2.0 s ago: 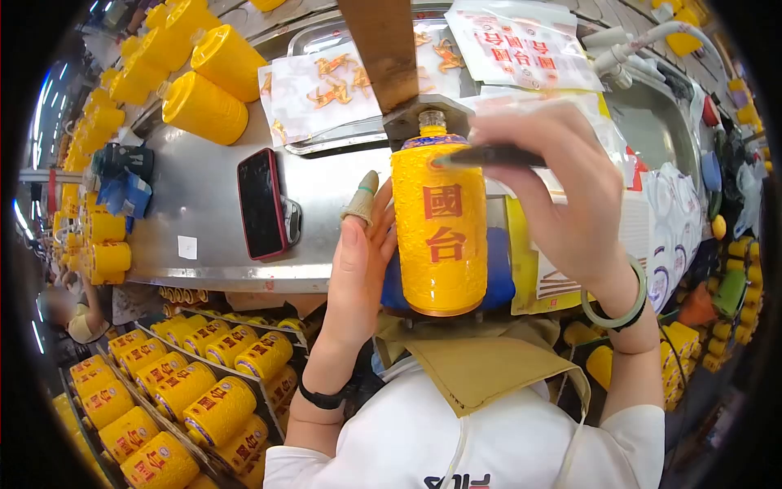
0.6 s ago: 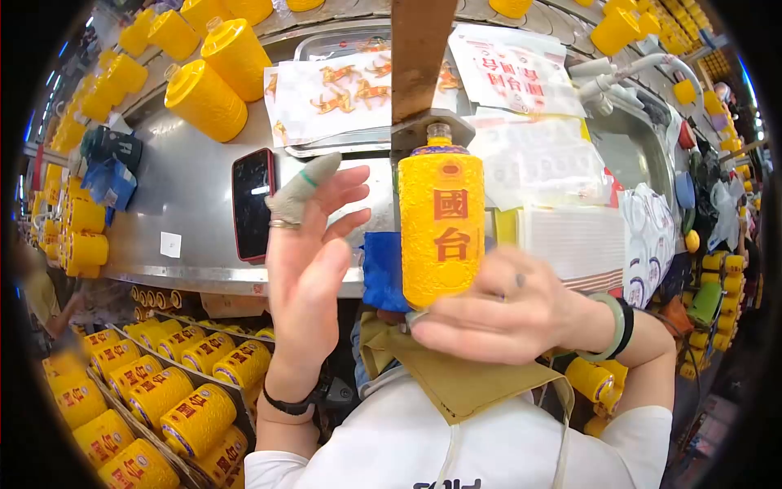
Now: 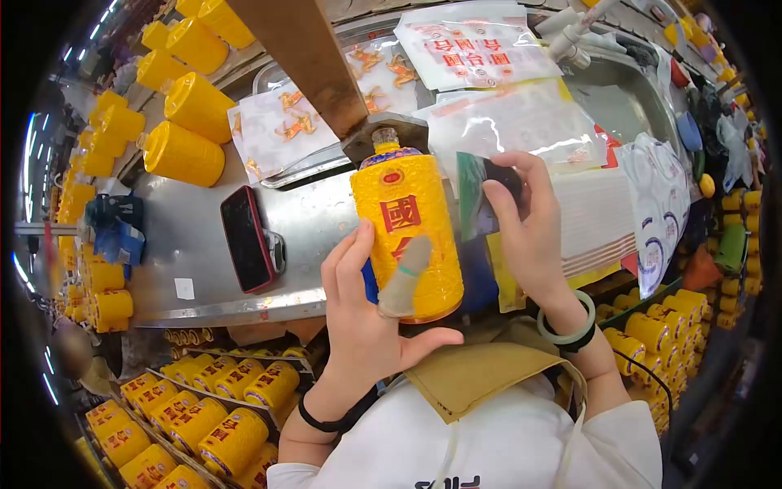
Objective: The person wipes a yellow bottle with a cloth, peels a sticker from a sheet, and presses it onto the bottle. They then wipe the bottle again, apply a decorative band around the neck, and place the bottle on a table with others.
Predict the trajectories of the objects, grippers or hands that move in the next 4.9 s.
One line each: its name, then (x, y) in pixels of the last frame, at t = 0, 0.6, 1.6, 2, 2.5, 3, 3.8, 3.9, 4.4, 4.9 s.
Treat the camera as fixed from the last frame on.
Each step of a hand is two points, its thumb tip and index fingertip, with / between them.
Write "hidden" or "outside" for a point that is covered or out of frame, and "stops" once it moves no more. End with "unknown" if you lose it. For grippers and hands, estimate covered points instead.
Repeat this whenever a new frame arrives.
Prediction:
yellow bottle with red characters: (406, 232) (404, 229) (382, 237) (386, 238) (401, 233) stops
green and black squeegee: (486, 193) (471, 198) (387, 218) (484, 125) (463, 197) (459, 192) (483, 209) (479, 211) (480, 216) (481, 208)
left hand: (460, 331)/(421, 247) (448, 303)/(453, 266) (286, 311)/(292, 226) (351, 286)/(325, 216) (397, 218)/(355, 163) (379, 198)/(362, 151) (397, 278)/(384, 210) (404, 289)/(388, 211) (428, 314)/(397, 241) (445, 306)/(404, 242)
right hand: (492, 185)/(497, 162) (477, 205)/(470, 177) (404, 272)/(379, 265) (493, 109)/(484, 77) (413, 210)/(425, 152) (409, 202)/(419, 155) (451, 199)/(437, 164) (446, 202)/(434, 164) (447, 196)/(436, 164) (444, 206)/(437, 166)

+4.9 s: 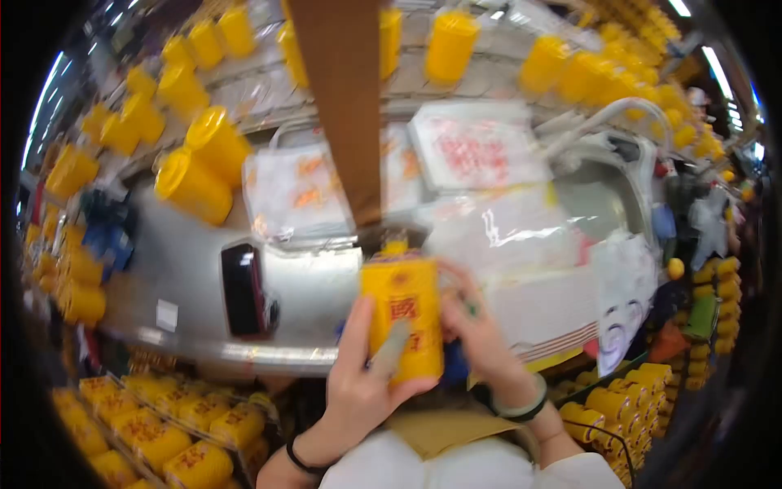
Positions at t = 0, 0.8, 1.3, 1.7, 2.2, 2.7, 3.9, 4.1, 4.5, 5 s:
yellow bottle with red characters: (402, 318) (419, 319) (425, 324) (424, 324) (403, 321) stops
green and black squeegee: (467, 306) (455, 303) (458, 305) (459, 302) (461, 290) (422, 268) (472, 260) (473, 284) (471, 295) (475, 288)
left hand: (428, 380)/(402, 327) (434, 369)/(410, 302) (450, 390)/(433, 318) (437, 395)/(451, 334) (420, 379)/(366, 308) (414, 375)/(359, 309) (430, 400)/(389, 318) (440, 391)/(408, 322) (434, 382)/(401, 322) (436, 367)/(408, 299)
right hand: (437, 301)/(434, 265) (436, 303)/(433, 260) (439, 303)/(433, 261) (449, 305)/(437, 270) (466, 297)/(465, 273) (434, 288)/(424, 261) (478, 252)/(487, 220) (479, 275)/(484, 245) (481, 282)/(484, 257) (485, 278)/(484, 251)

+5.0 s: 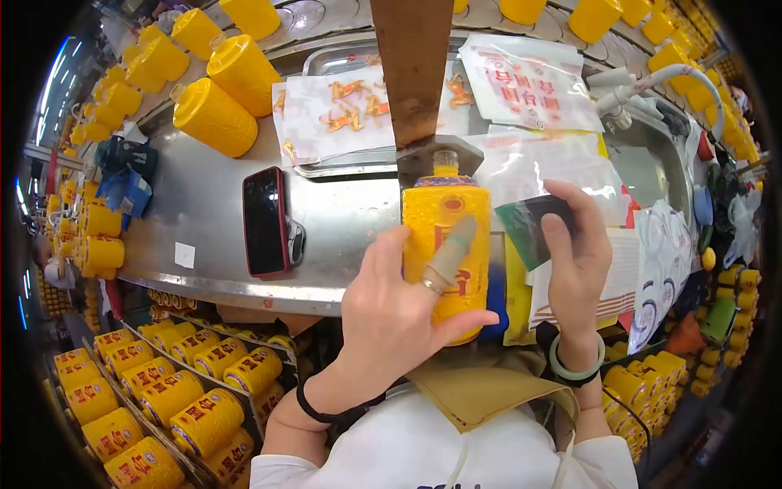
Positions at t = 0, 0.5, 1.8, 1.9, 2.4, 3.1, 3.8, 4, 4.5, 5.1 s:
green and black squeegee: (534, 227) (473, 155) (506, 259) (505, 272) (523, 263) (494, 313) (493, 315) (494, 315) (490, 316) (564, 224)
left hand: (480, 317)/(458, 232) (441, 364)/(389, 234) (441, 324)/(422, 259) (440, 323)/(420, 259) (477, 352)/(433, 251) (464, 371)/(434, 257) (454, 339)/(426, 255) (482, 346)/(444, 250) (465, 367)/(424, 247) (448, 319)/(423, 246)
right hand: (546, 217)/(547, 187) (483, 163)/(452, 125) (513, 262)/(515, 240) (513, 271)/(513, 251) (523, 268)/(531, 226) (450, 339)/(490, 231) (455, 333)/(489, 231) (455, 333)/(491, 232) (453, 335)/(489, 231) (561, 227)/(558, 210)

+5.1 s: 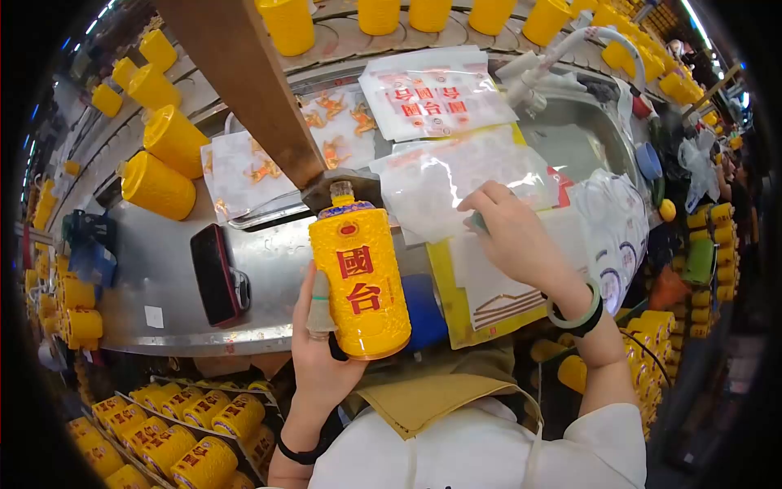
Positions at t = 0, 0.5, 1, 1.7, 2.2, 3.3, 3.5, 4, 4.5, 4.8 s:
green and black squeegee: (477, 221) (372, 154) hidden hidden hidden hidden hidden hidden (535, 144) (544, 152)
translucent white cover sheet: (462, 180) (462, 180) (454, 185) (462, 181) (463, 181) (646, 178) (686, 259) hidden hidden hidden
left hand: (379, 334)/(332, 272) (390, 334)/(329, 270) (389, 334)/(321, 268) (389, 335)/(326, 274) (392, 335)/(321, 271) (397, 336)/(328, 268) (392, 332)/(329, 268) stops
right hand: (474, 224)/(466, 209) (379, 160)/(374, 144) (503, 198)/(497, 184) (436, 246)/(443, 230) (435, 248)/(440, 231) (675, 195)/(680, 179) (695, 278)/(704, 269) (662, 237)/(664, 237) (522, 152)/(531, 146) (530, 162)/(540, 147)

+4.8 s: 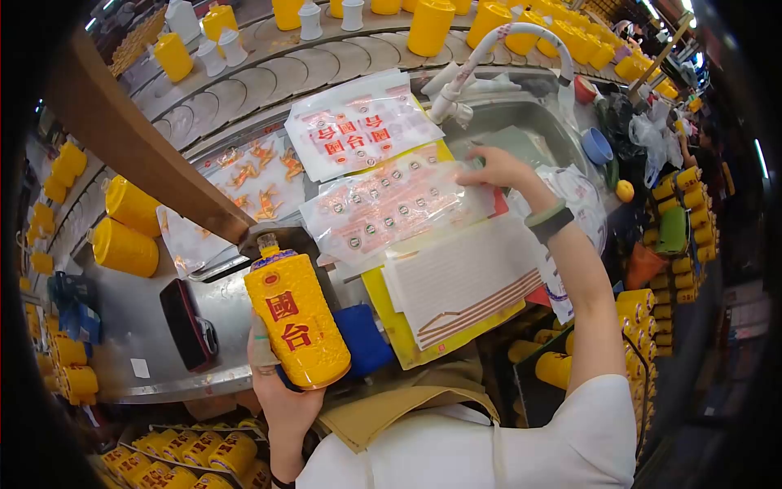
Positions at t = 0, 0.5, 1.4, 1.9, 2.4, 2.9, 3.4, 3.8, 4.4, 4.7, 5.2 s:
green and black squeegee: (475, 163) hidden hidden (362, 335) (357, 346) stops
left hand: (332, 363)/(262, 314) (325, 361)/(259, 313) (329, 384)/(249, 321) (293, 376)/(247, 333) (311, 377)/(297, 366) (317, 380)/(290, 363) (309, 380)/(272, 351) (315, 384)/(275, 354) (312, 391)/(265, 348) (313, 395)/(267, 352) (307, 396)/(265, 358)
right hand: (460, 176)/(471, 157) (468, 151)/(477, 152) (312, 379)/(292, 373) (327, 352)/(337, 335) (318, 360)/(338, 336) stops

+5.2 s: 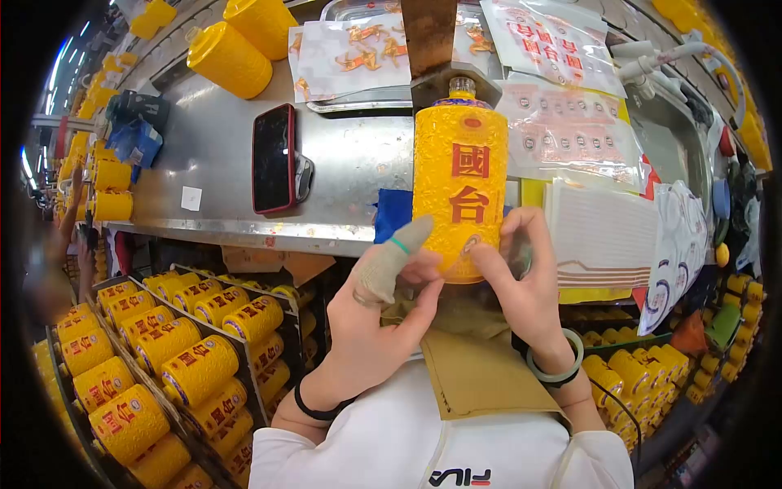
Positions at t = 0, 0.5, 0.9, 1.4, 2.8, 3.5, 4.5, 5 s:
green and black squeegee: (519, 254) (519, 255) (520, 255) (520, 256) (521, 256) (534, 249) (533, 242) (530, 241)
left hand: (430, 291)/(419, 219) (428, 288)/(419, 222) (445, 288)/(435, 222) (454, 282)/(447, 216) (455, 278)/(462, 220) (396, 241)/(368, 180) (465, 277)/(419, 173) unknown

